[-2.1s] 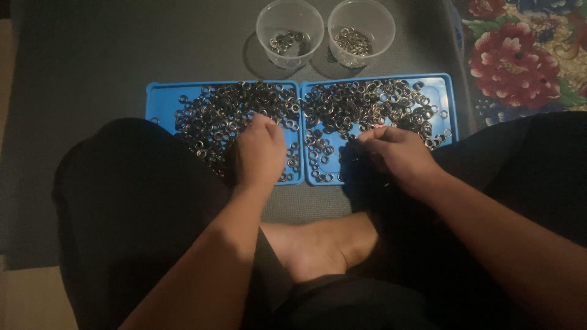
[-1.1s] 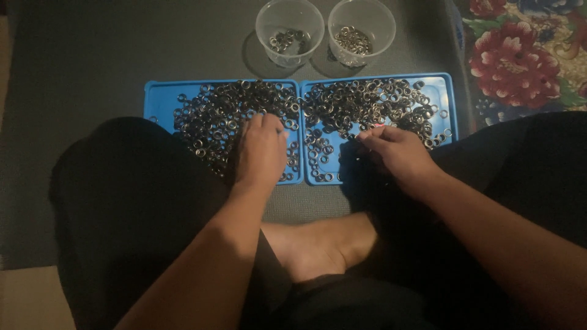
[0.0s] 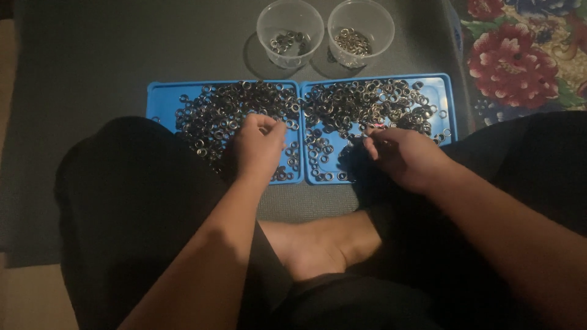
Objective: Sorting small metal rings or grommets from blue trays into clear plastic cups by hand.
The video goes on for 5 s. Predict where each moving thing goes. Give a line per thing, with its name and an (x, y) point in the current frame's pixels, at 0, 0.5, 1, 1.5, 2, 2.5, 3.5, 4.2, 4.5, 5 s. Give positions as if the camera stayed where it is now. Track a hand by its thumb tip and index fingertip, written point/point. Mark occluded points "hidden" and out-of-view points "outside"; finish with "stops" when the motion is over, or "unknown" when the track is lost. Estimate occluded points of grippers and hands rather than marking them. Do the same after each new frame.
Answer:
left hand: (277, 132)/(275, 130) (293, 144)/(292, 143) (289, 139)/(288, 137) (274, 118)/(279, 136) (285, 134)/(283, 126) (278, 126)/(277, 127) (294, 152)/(286, 147) (265, 125)/(275, 132) (291, 153)/(278, 155) (288, 149)/(277, 142)
right hand: (380, 134)/(371, 132) (384, 112)/(378, 125) (382, 115)/(381, 129) (383, 117)/(384, 132) (384, 116)/(381, 131) (382, 119)/(376, 133) (384, 119)/(377, 132) (380, 118)/(378, 129) stops

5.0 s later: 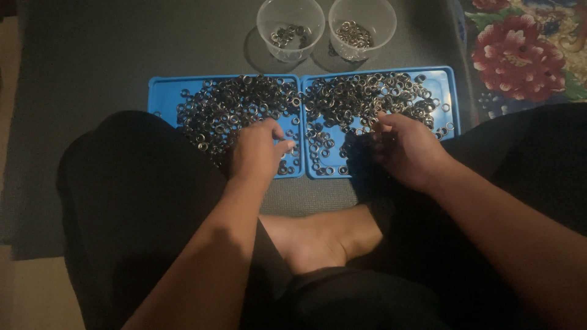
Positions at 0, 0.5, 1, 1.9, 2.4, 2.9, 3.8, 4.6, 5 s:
bunch of small metal rings: (386, 136) hidden hidden hidden hidden (377, 142) hidden hidden (374, 138)
left hand: (289, 146)/(279, 140) (280, 131)/(275, 132) (300, 140)/(293, 142) (305, 140)/(299, 137) (285, 135)/(283, 129) (297, 146)/(297, 135) (287, 126)/(286, 132) (287, 137)/(279, 140) (290, 142)/(281, 142)
right hand: (381, 113)/(379, 126) (376, 117)/(374, 138) (353, 163)/(357, 155) (346, 154)/(350, 142) (353, 155)/(357, 146) (361, 146)/(368, 139) (350, 155)/(351, 146) (347, 157)/(347, 150) (354, 140)/(360, 137)

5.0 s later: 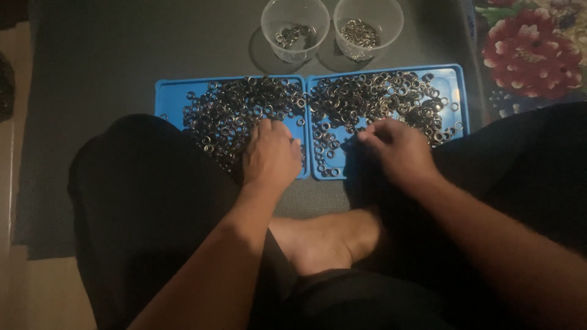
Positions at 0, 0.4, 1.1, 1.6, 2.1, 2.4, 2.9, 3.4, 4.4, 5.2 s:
left hand: (295, 142)/(286, 142) (293, 137)/(287, 138) (300, 122)/(301, 141) (316, 144)/(292, 159) (306, 148)/(291, 150) (302, 149)/(290, 153) (286, 129)/(285, 136) (301, 133)/(294, 141) (305, 152)/(295, 153) (288, 128)/(286, 151)
right hand: (359, 139)/(365, 135) (370, 148)/(361, 132) (365, 127)/(366, 149) (352, 162)/(354, 158) (347, 169)/(357, 164) (355, 162)/(358, 158) (365, 141)/(366, 144) (353, 150)/(361, 153) (358, 156)/(357, 151) (363, 131)/(368, 148)

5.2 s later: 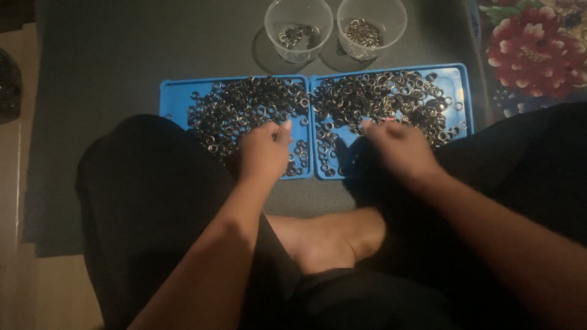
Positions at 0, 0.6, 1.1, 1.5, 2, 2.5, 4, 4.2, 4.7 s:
bunch of small metal rings: hidden hidden hidden hidden (384, 140) (369, 145) (315, 31) (300, 17) (293, 31)
left hand: (289, 127)/(287, 149) (306, 153)/(292, 159) (303, 154)/(292, 151) (305, 144)/(286, 142) (300, 129)/(299, 151) (313, 134)/(306, 151) (272, 136)/(276, 116) (273, 130)/(276, 114) (272, 132)/(275, 110)
right hand: (364, 129)/(369, 146) (352, 166)/(355, 163) (349, 172)/(351, 165) (353, 157)/(355, 152) (379, 130)/(366, 135) (362, 135)/(356, 139) (306, 47)/(310, 38) (298, 26)/(297, 23) (299, 28)/(293, 27)

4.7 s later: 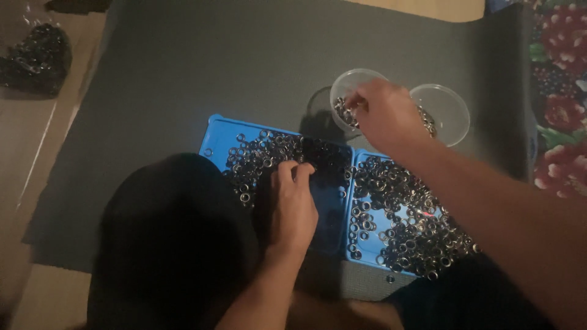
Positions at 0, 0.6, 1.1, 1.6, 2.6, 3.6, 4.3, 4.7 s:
left hand: (305, 193)/(314, 174) (311, 211)/(298, 175) (326, 214)/(332, 198) (336, 210)/(343, 205) (329, 203)/(329, 203) (335, 210)/(334, 207) (351, 197)/(340, 200) (342, 207)/(336, 202)
right hand: (361, 107)/(355, 103) (448, 230)/(442, 221) (440, 242)/(433, 224) (431, 233)/(422, 225) (416, 240)/(415, 229) (426, 238)/(424, 227) (419, 246)/(417, 235) (422, 247)/(416, 236)

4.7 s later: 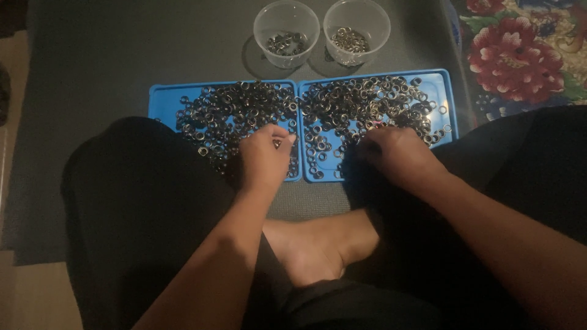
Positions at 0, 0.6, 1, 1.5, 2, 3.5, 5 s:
left hand: (291, 140)/(286, 139) (281, 136)/(283, 134) (291, 143)/(290, 142) (289, 151)/(290, 151) (284, 139)/(285, 141) (297, 156)/(289, 153) (283, 141)/(289, 139)
right hand: (371, 156)/(365, 149) (372, 145)/(366, 138) (376, 138)/(372, 129) (374, 149)/(365, 143) (371, 148)/(365, 141) (365, 159)/(365, 152) (366, 140)/(364, 137)

